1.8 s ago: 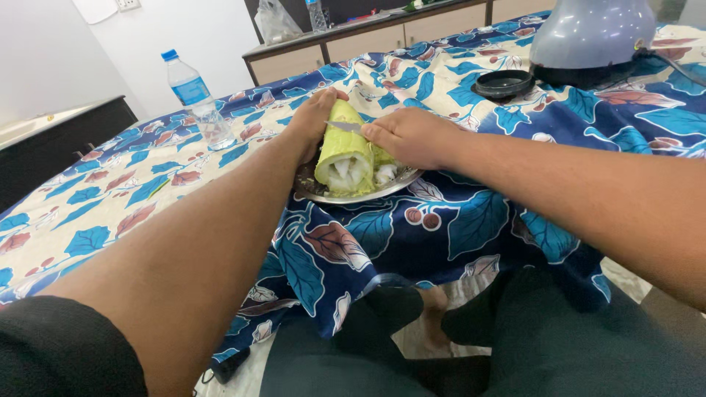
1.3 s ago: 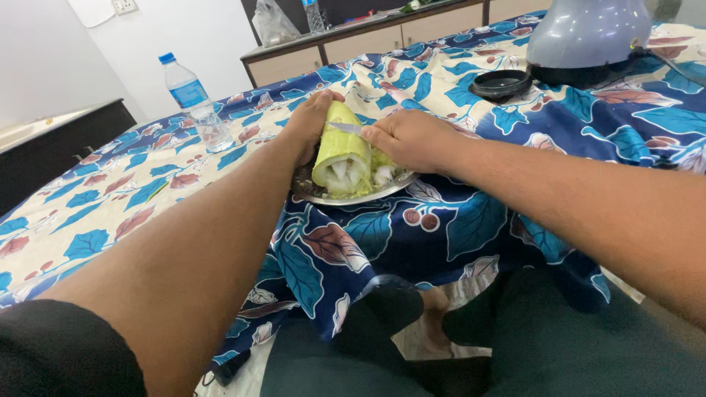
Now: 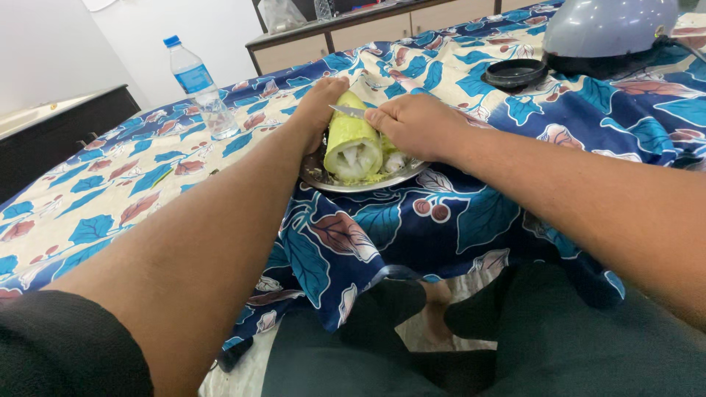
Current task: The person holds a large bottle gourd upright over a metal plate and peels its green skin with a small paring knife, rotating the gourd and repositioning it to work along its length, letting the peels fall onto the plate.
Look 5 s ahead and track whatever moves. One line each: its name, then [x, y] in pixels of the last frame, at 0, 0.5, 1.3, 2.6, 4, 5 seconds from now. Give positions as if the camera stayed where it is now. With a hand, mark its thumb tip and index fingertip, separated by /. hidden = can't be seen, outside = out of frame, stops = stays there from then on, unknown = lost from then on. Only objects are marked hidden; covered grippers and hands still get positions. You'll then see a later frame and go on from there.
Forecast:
paring knife with green handle: [361, 114] [361, 116] [359, 132] [370, 112] [362, 99] [360, 106]
left hand: [346, 78]/[353, 87] [343, 83]/[352, 85] [345, 82]/[352, 86] [341, 81]/[345, 82] [341, 85]/[348, 91] [362, 82]/[361, 96]
right hand: [370, 117]/[374, 128] [373, 122]/[378, 137] [375, 133]/[376, 149] [380, 113]/[408, 150] [369, 97]/[382, 115] [367, 102]/[390, 132]

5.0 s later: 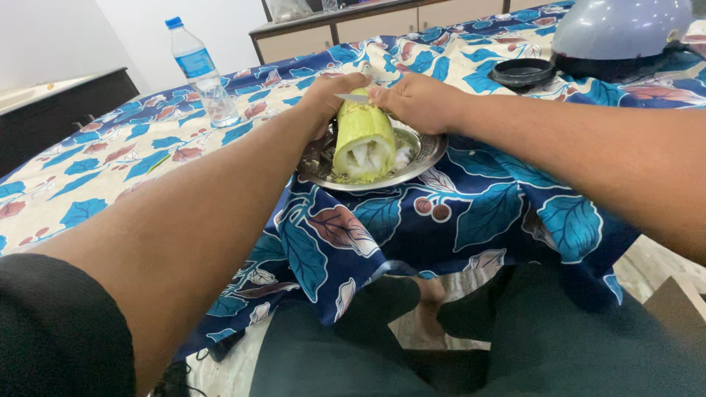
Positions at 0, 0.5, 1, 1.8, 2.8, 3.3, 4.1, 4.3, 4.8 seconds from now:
paring knife with green handle: [365, 100] [364, 105] [368, 106] [371, 102] [379, 119] [385, 127] [394, 133] [414, 90] [414, 87]
right hand: [373, 97]/[395, 128] [374, 100]/[389, 127] [381, 102]/[392, 126] [380, 98]/[396, 121] [392, 116]/[397, 128] [394, 122]/[401, 139] [408, 123]/[441, 145] [410, 76]/[430, 127] [392, 95]/[432, 121]

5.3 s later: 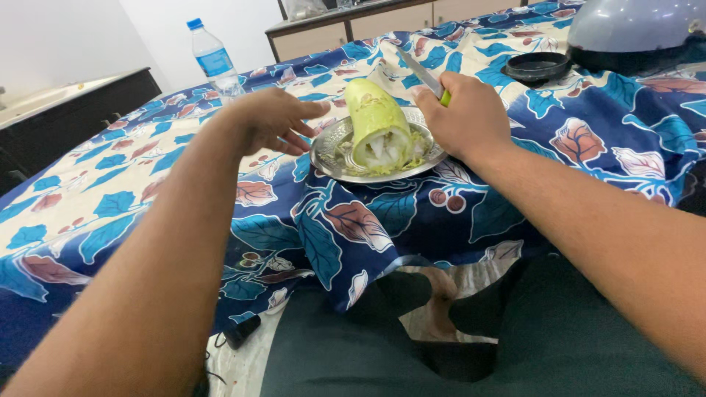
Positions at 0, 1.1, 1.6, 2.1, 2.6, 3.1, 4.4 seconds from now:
pale green bottle gourd: [377, 122] [375, 112] [365, 88] [315, 86] [320, 99] [317, 100] [314, 96]
paring knife with green handle: [430, 82] [432, 77] [433, 70] [416, 83] [409, 103] [408, 90] [404, 95]
left hand: [325, 109]/[309, 118] [375, 57]/[352, 76] [381, 58]/[362, 57] [288, 46]/[275, 66] [282, 65]/[293, 65] [283, 88]/[293, 75] [284, 96]/[288, 74]
right hand: [414, 91]/[440, 108] [441, 104]/[435, 100] [449, 94]/[434, 89] [437, 100]/[424, 77] [411, 110]/[408, 90] [422, 111]/[419, 90] [420, 108]/[410, 97]

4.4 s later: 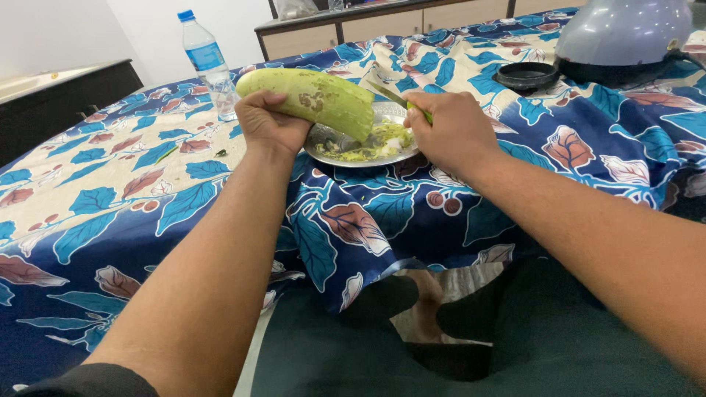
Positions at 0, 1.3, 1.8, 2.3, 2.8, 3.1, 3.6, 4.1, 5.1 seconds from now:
pale green bottle gourd: [309, 97] [343, 110] [346, 117] [353, 113] [354, 110] [354, 110] [355, 115] stops
paring knife with green handle: [397, 99] [401, 95] [379, 90] [365, 89] [377, 80] [382, 75] [378, 72] [363, 83] [364, 77]
left hand: [277, 96]/[280, 74] [312, 60]/[315, 59] [321, 74]/[325, 68] [309, 85]/[313, 67] [277, 84]/[297, 93] [300, 59]/[312, 87] [331, 90]/[307, 78] [320, 82]/[321, 70] [336, 75]/[309, 72]
right hand: [413, 113]/[404, 101] [410, 104]/[419, 111] [388, 99]/[394, 106] [375, 90]/[385, 108] [382, 89]/[401, 115] [393, 85]/[388, 107] [387, 80]/[390, 106] [343, 112]/[385, 111] [342, 118]/[399, 103]

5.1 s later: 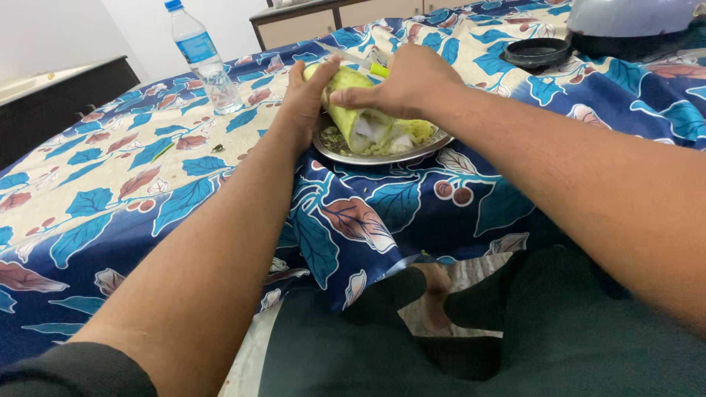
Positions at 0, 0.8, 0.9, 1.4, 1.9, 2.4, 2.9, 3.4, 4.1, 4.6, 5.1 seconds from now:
pale green bottle gourd: [355, 108] [368, 106] [370, 108] [369, 109] [369, 109] [371, 110] [369, 111] [374, 112] [374, 108] [377, 112] [369, 111]
paring knife with green handle: [362, 63] [375, 66] [373, 66] [375, 69] [372, 76] [376, 72] [377, 95] [380, 88] [381, 99] [381, 97] [375, 87]
left hand: [333, 62]/[305, 61] [336, 65]/[348, 59] [341, 65]/[352, 58] [364, 48]/[376, 66] [364, 54]/[372, 56] [365, 57]/[373, 62] [365, 57]/[374, 60] [367, 57]/[374, 58] [364, 56]/[374, 59] stops
right hand: [340, 106]/[400, 88] [387, 64]/[396, 90] [386, 60]/[398, 83] [389, 67]/[407, 90] [384, 77]/[419, 107] [388, 72]/[407, 102] [392, 92]/[407, 119] [395, 91]/[406, 116] [396, 103]/[425, 129] [395, 99]/[416, 127] [388, 91]/[400, 119]

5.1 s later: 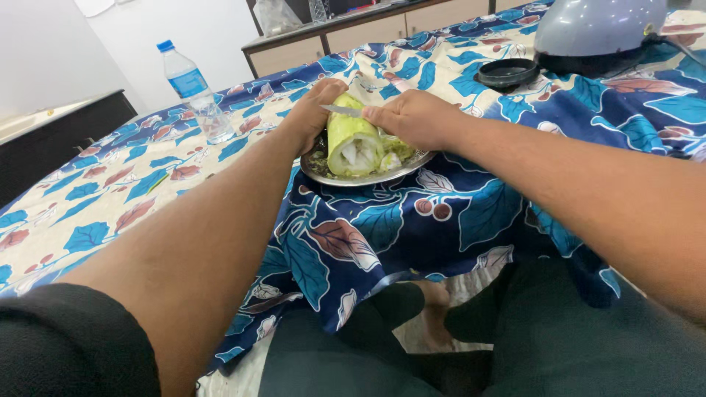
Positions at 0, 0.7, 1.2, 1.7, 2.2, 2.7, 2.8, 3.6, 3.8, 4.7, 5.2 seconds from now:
paring knife with green handle: [356, 112] [360, 94] [359, 102] [358, 112] [361, 103] [364, 113] [375, 100] [384, 84] [374, 90] [359, 97] [347, 90]
left hand: [344, 84]/[351, 84] [338, 88]/[349, 86] [337, 88]/[348, 88] [336, 87]/[347, 89] [335, 87]/[347, 90] [331, 85]/[342, 86] [331, 85]/[342, 87] [322, 83]/[335, 90] [321, 84]/[335, 90] [329, 83]/[345, 91] [333, 88]/[347, 90]
right hand: [367, 116]/[383, 140] [370, 96]/[386, 111] [373, 104]/[400, 132] [374, 115]/[406, 143] [367, 107]/[382, 128] [378, 109]/[407, 140] [379, 101]/[412, 135] [395, 103]/[389, 84] [393, 107]/[385, 96] [368, 97]/[394, 118] [357, 91]/[380, 114]

